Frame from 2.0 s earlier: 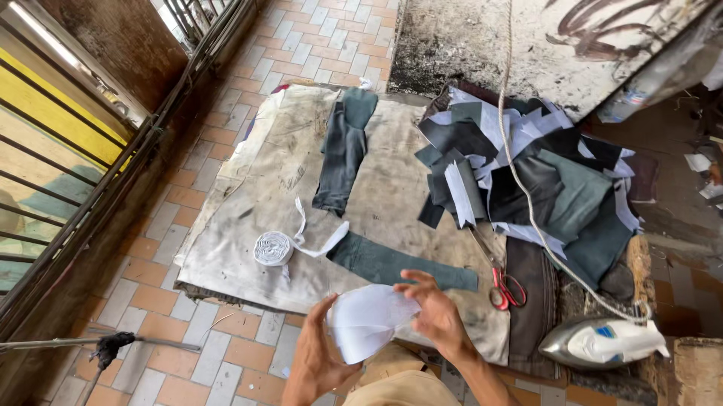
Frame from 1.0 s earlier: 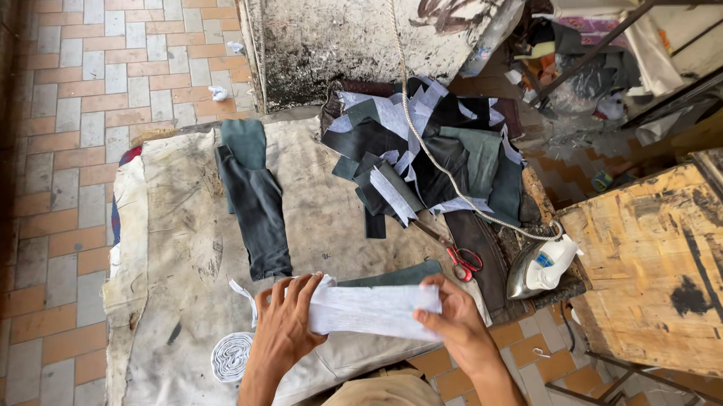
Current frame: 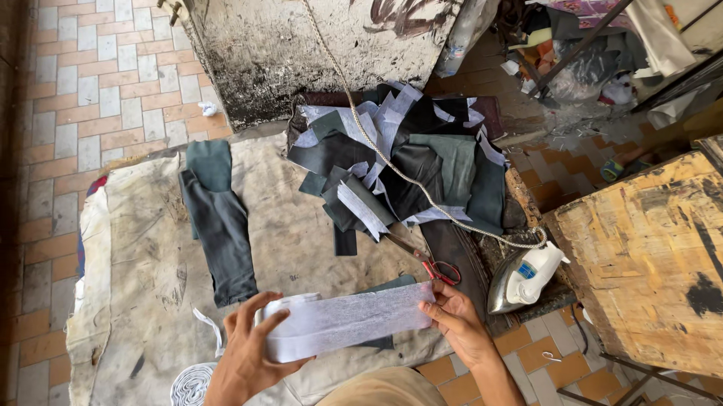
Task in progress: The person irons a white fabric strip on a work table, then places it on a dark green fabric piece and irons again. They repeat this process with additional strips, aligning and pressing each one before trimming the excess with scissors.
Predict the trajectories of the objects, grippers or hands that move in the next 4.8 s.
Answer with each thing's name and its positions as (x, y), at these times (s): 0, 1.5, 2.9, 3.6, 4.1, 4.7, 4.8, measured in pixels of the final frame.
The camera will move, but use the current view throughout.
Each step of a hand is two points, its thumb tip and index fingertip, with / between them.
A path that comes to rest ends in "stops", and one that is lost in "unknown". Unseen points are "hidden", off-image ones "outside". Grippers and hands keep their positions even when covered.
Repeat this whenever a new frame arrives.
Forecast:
large roll of white fabric strip: (299, 327) (296, 333) (286, 315) (292, 308) (326, 307) (318, 319) (318, 321)
left hand: (306, 361)/(286, 310) (308, 372)/(284, 312) (243, 322)/(282, 293) (253, 320)/(288, 290) (272, 321)/(300, 292) (300, 325)/(302, 275) (301, 324)/(299, 274)
right hand: (424, 308)/(422, 291) (311, 375)/(320, 327) (322, 360)/(325, 352) (324, 351)/(323, 341) (331, 344)/(355, 298) (347, 354)/(341, 322) (352, 340)/(347, 325)

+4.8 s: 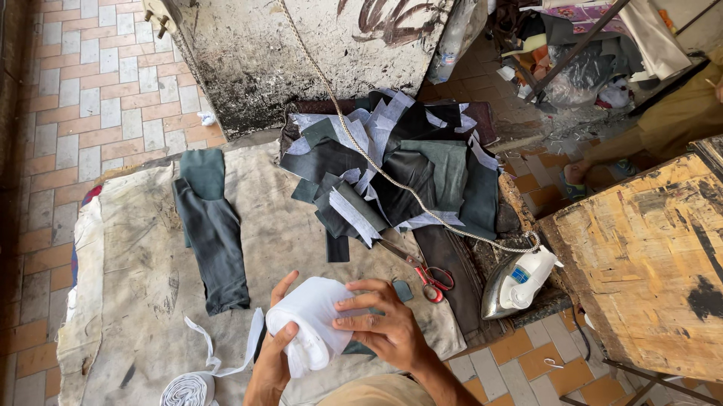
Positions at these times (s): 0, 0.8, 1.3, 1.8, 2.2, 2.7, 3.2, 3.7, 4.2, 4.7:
large roll of white fabric strip: (311, 321) (328, 362) (309, 335) (316, 314) (330, 309) (328, 351) (276, 358) (265, 355) (275, 363) (289, 363)
white clothes iron: (519, 282) (519, 282) (519, 282) (519, 282) (519, 282) (519, 282) (516, 291) (474, 294) (336, 331) (356, 341)
left hand: (293, 324)/(292, 276) (323, 376)/(308, 307) (283, 337)/(281, 284) (279, 321)/(293, 292) (308, 331)/(298, 294) (323, 367)/(323, 320) (267, 395)/(271, 324) (282, 387)/(237, 314) (296, 396)/(253, 298) (301, 399)/(272, 299)
right hand: (346, 340)/(339, 323) (375, 263)/(368, 271) (361, 363)/(349, 363) (317, 380)/(347, 326) (330, 344)/(356, 304) (412, 396)/(385, 332) (528, 323)/(517, 299) (495, 306)/(498, 292) (367, 331)/(370, 319) (386, 342)/(394, 334)

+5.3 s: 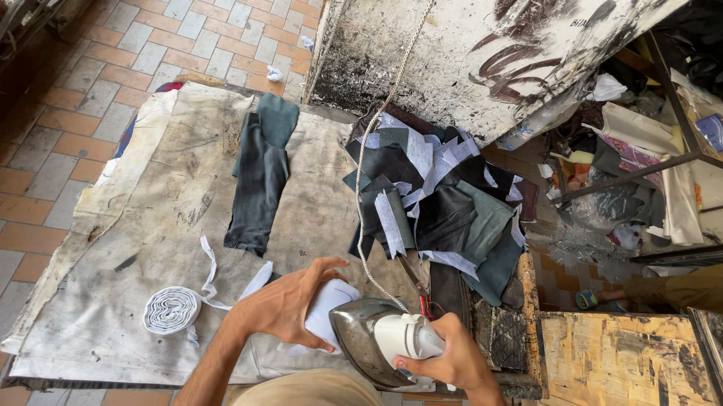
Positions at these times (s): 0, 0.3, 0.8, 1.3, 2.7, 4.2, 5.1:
large roll of white fabric strip: (331, 312) (328, 317) (322, 322) (309, 326) (314, 294) (208, 245) (169, 242)
white clothes iron: (386, 342) (385, 347) (388, 355) (443, 360) (513, 360) stops
left hand: (329, 354)/(338, 263) (327, 359)/(336, 265) (317, 363)/(324, 264) (292, 358)/(312, 310) (313, 283)/(301, 262) (226, 265)/(214, 228) (250, 262)/(256, 242)
right hand: (402, 362)/(408, 353) (399, 364)/(414, 344) (402, 385)/(419, 343) (444, 383)/(452, 363) (304, 353)/(311, 318) (367, 376)/(372, 383) (407, 335)/(405, 320)

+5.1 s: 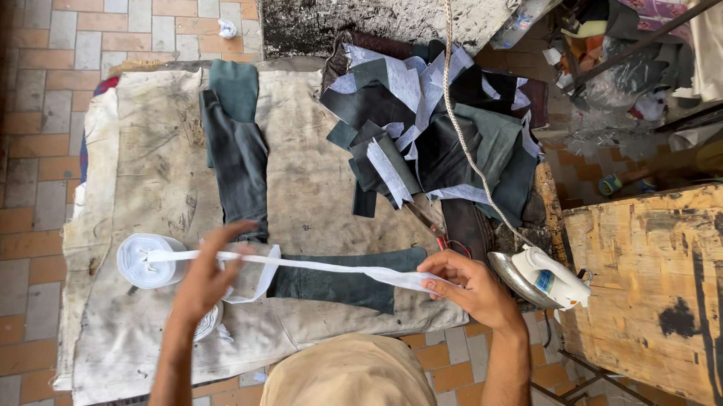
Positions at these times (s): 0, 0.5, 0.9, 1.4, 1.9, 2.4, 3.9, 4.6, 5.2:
left hand: (246, 253)/(246, 230) (264, 286)/(261, 274) (235, 270)/(231, 259) (238, 266)/(240, 259) (189, 270)/(190, 248) (157, 263)/(153, 248) (232, 277)/(235, 267) (203, 280)/(198, 285) (212, 278)/(214, 262)
right hand: (426, 286)/(421, 271) (438, 255)/(439, 249) (455, 243)/(450, 234) (311, 274)/(316, 244) (277, 268)/(280, 277) (423, 257)/(417, 249) (252, 301)/(253, 267) (293, 310)/(293, 305) (412, 302)/(411, 291)

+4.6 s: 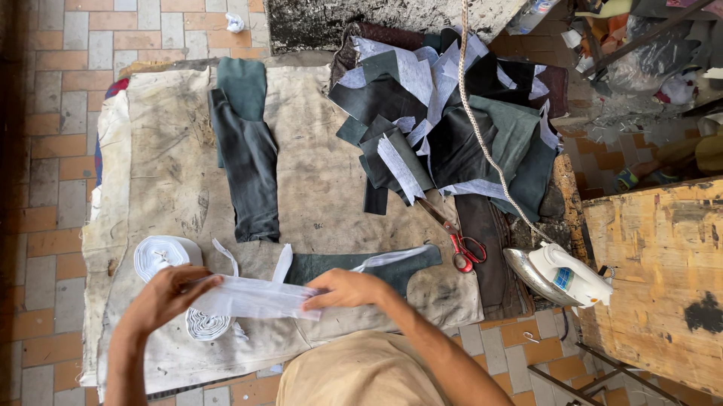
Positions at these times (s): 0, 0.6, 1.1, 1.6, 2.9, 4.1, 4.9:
dark green curved fabric piece: (356, 268) (356, 268) (356, 268) (374, 269) (331, 262) stops
left hand: (218, 280)/(213, 285) (227, 278)/(228, 262) (337, 279)/(335, 257) (332, 275)/(325, 261) (299, 298)/(295, 266) (390, 285)/(382, 278) (376, 270)/(366, 275)
right hand: (307, 309)/(306, 303) (426, 300)/(425, 289) (437, 279)/(435, 283) (443, 268)/(451, 294) (372, 294)/(377, 287) (413, 278)/(409, 266) (425, 263)/(428, 245)

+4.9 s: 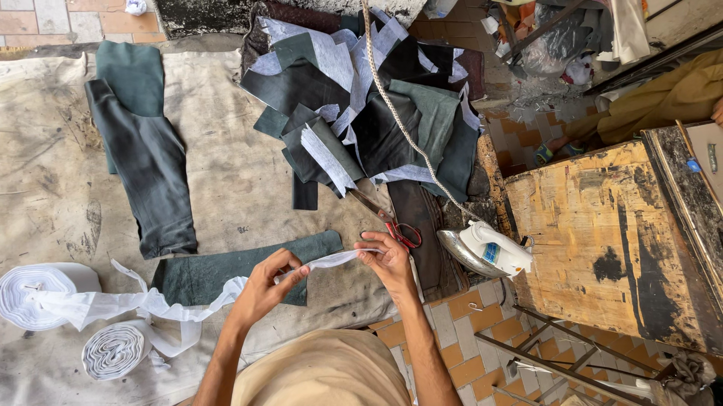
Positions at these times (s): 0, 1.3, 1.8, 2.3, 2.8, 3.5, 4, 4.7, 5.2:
left hand: (306, 270)/(298, 276) (309, 272)/(303, 277) (305, 279)/(297, 287) (304, 284)/(295, 282) (288, 282)/(280, 283) (283, 296)/(268, 296) (214, 319)/(199, 320) (130, 327)/(109, 325) (117, 345)/(95, 347)
right hand: (359, 255)/(361, 236) (350, 248)/(346, 239) (351, 250)/(361, 232) (358, 260)/(360, 235) (353, 265)/(366, 265) (367, 263)/(357, 251) (387, 265)/(381, 245) (388, 265)/(383, 244) (400, 259)/(396, 239)

